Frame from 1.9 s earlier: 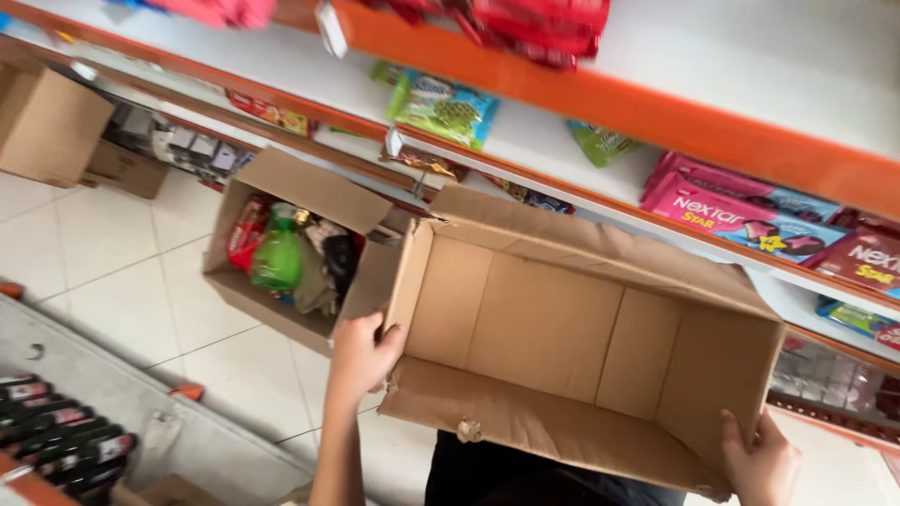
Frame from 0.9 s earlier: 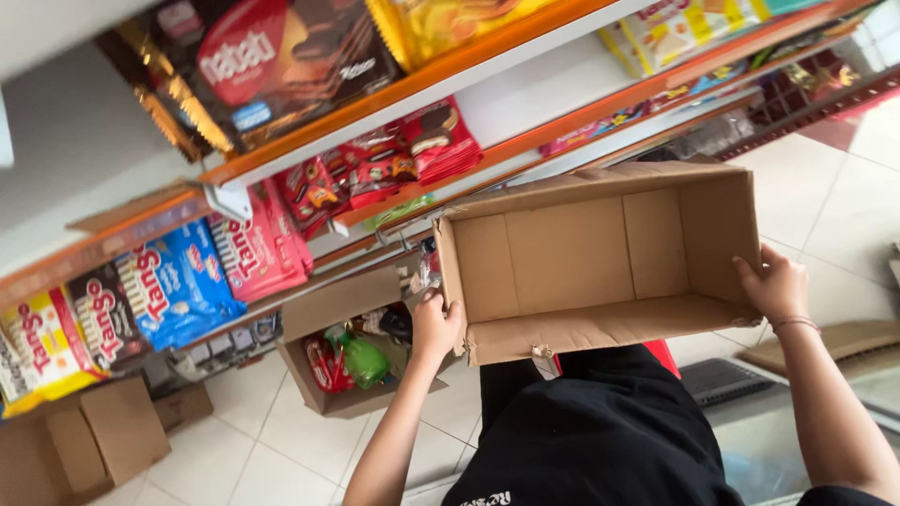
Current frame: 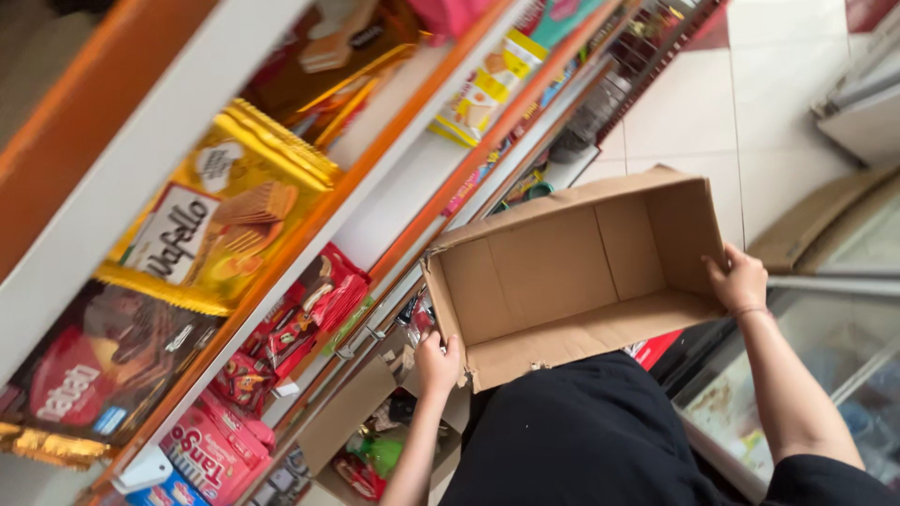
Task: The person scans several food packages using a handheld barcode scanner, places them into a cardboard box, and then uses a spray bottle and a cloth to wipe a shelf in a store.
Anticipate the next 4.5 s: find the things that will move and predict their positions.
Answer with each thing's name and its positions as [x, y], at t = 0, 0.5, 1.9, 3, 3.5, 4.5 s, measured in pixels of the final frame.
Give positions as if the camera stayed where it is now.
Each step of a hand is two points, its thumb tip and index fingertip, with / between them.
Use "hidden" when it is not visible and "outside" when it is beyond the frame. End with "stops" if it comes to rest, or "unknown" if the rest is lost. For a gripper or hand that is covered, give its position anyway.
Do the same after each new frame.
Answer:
long empty cardboard box: [574, 274] [561, 289] [539, 258] [590, 228] [589, 232] [595, 219]
red Bintang carton: [654, 349] hidden [564, 336] hidden hidden hidden
left hand: [454, 338]/[449, 335] [453, 333]/[446, 331] [465, 335]/[458, 325] [520, 310]/[507, 299] [520, 316]/[511, 309] [448, 377]/[438, 367]
right hand: [700, 256]/[711, 241] [711, 291]/[718, 274] [574, 323]/[585, 311] [575, 278]/[564, 275] [585, 280]/[574, 274] [484, 365]/[471, 348]

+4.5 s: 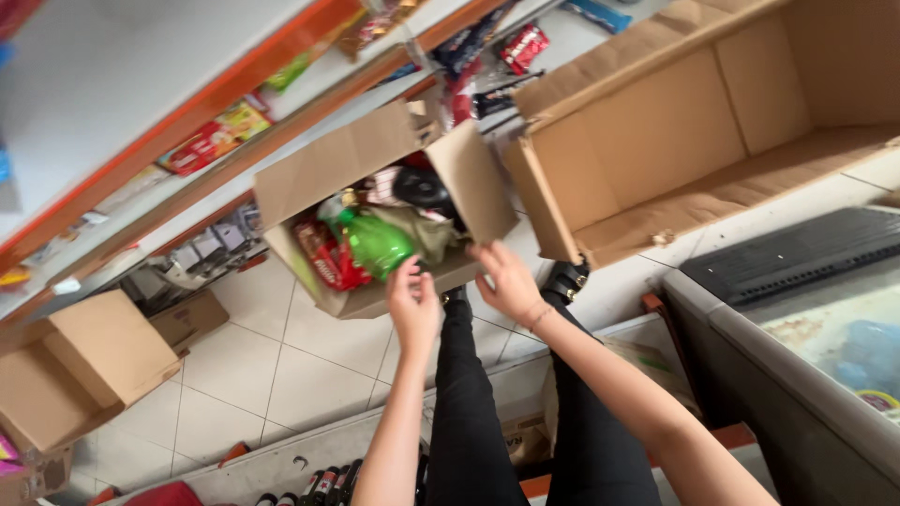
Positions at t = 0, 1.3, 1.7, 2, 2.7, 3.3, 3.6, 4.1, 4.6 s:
cardboard box filled with snacks: [387, 218] [379, 231] [355, 314] [327, 457] [603, 444] [763, 330] [745, 312] [778, 432] [778, 432]
green spray bottle: [373, 242] [373, 242] [373, 242] [373, 242] [373, 242] [373, 242] [373, 242] [373, 242] [724, 273]
olive green cloth: [422, 232] [422, 232] [422, 232] [422, 232] [422, 232] [422, 232] [422, 232] [422, 232] [706, 353]
left hand: [428, 274]/[420, 256] [308, 276]/[300, 270] [263, 354]/[259, 354] [210, 485]/[204, 486] [395, 341]/[369, 331] [726, 156]/[706, 143] outside unknown
right hand: [480, 277]/[471, 250] [478, 224]/[482, 219] [476, 305]/[479, 303] [478, 461]/[478, 454] outside [790, 491]/[785, 480] [784, 482]/[782, 474] outside [735, 431]/[840, 417]

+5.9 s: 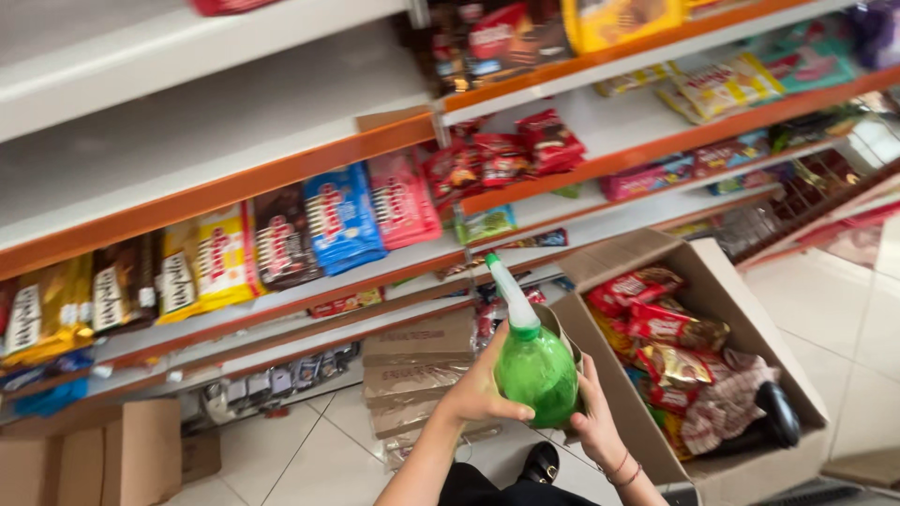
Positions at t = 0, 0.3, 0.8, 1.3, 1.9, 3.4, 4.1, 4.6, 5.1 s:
green spray bottle: [534, 365] [471, 389] [400, 384] [391, 331] [289, 356] outside outside [111, 394] [216, 349]
olive green cloth: [562, 337] [497, 331] [470, 346] [490, 349] [433, 338] [294, 395] [340, 416] [394, 419] [431, 401]
left hand: [531, 418]/[523, 314] [435, 432]/[412, 325] [323, 356]/[308, 320] [307, 278]/[298, 267] [161, 311]/[165, 311] outside outside outside/[2, 311] [166, 292]/[159, 252]
right hand: [575, 414]/[563, 362] [475, 448]/[470, 379] [387, 444]/[396, 380] [448, 377]/[434, 353] [364, 379]/[355, 356] [105, 466]/[109, 454] [167, 464]/[166, 455] [258, 461]/[256, 448] [330, 448]/[325, 434]

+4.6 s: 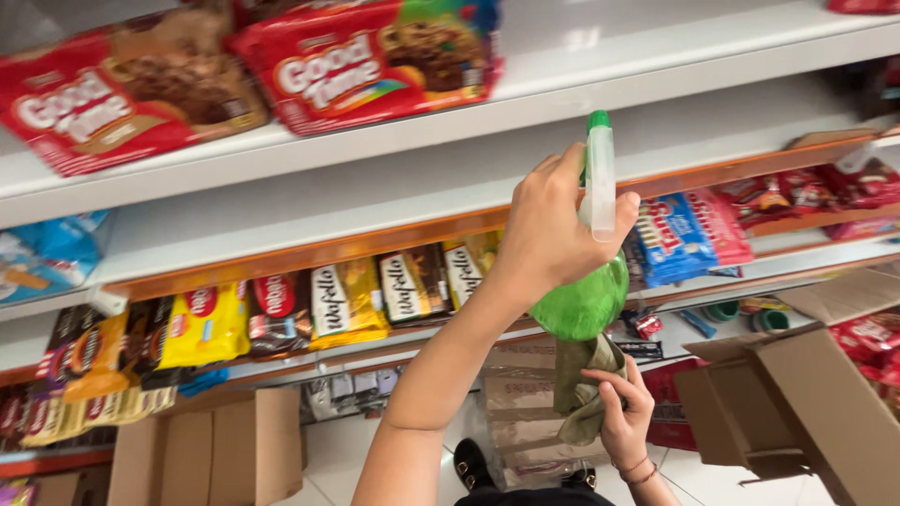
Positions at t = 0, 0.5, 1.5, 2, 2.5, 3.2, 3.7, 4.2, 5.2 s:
green spray bottle: [581, 281] [739, 247] [854, 367] [858, 349] [880, 301] stops
olive green cloth: [585, 387] [651, 373] [840, 490] [841, 447] [765, 332] [544, 100] [492, 132] [598, 95] [691, 79]
left hand: [637, 196]/[599, 173] [830, 169]/[787, 135] [876, 312]/[803, 285] [837, 357]/[836, 301] [769, 328]/[777, 289] [580, 127]/[569, 96] [522, 146]/[517, 125] [626, 130]/[647, 99] [699, 124]/[739, 98]
right hand: [601, 383]/[589, 372] [666, 383]/[654, 370] [822, 497]/outside [853, 464]/[887, 461] [789, 349]/[811, 313] [702, 95]/[710, 61] [709, 95]/[713, 69] [755, 86]/[773, 54] [762, 115]/[774, 90]

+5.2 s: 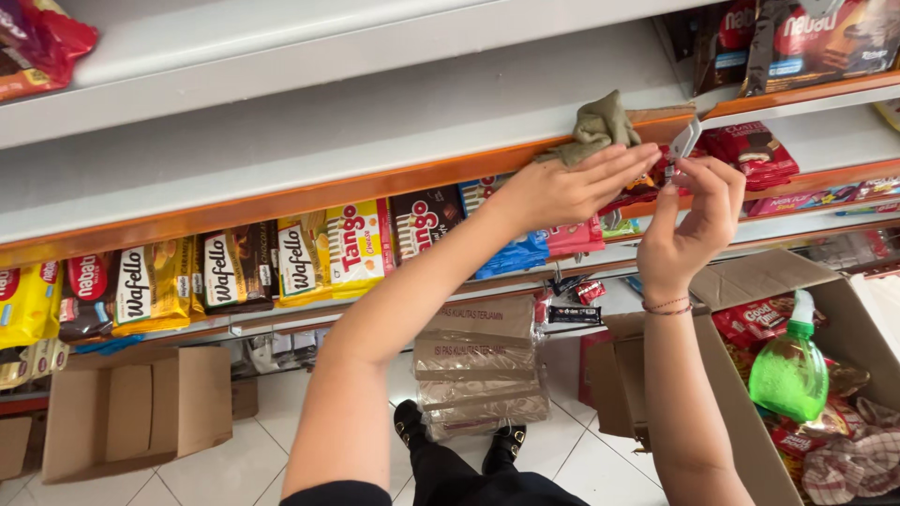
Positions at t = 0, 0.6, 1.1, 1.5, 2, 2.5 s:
olive green cloth: [598, 129] [473, 147] [101, 255] [127, 248] [37, 260] outside
left hand: [606, 182]/[646, 160] [476, 185]/[485, 155] [137, 267]/[115, 253] [162, 274]/[133, 254] [67, 291]/[42, 278] outside
right hand: [667, 186]/[678, 163] [537, 199]/[535, 177] [332, 235]/[308, 214] [196, 273]/[151, 248] [99, 285]/[57, 257] [80, 287]/[63, 263]

